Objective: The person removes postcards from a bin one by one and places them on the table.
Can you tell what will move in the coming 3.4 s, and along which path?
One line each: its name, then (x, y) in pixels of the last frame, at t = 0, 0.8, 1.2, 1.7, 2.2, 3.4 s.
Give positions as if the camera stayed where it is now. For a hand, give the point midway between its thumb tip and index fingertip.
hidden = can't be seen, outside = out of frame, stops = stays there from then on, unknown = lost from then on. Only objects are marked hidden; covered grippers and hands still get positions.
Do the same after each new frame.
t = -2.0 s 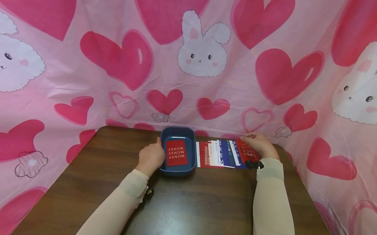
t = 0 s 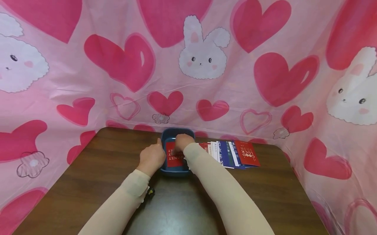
red MONEY postcard: (175, 154) (180, 145) (194, 134) (227, 137) (247, 146) (251, 154)
right hand: (174, 151) (181, 140) (199, 129) (233, 132) (254, 141) (257, 152)

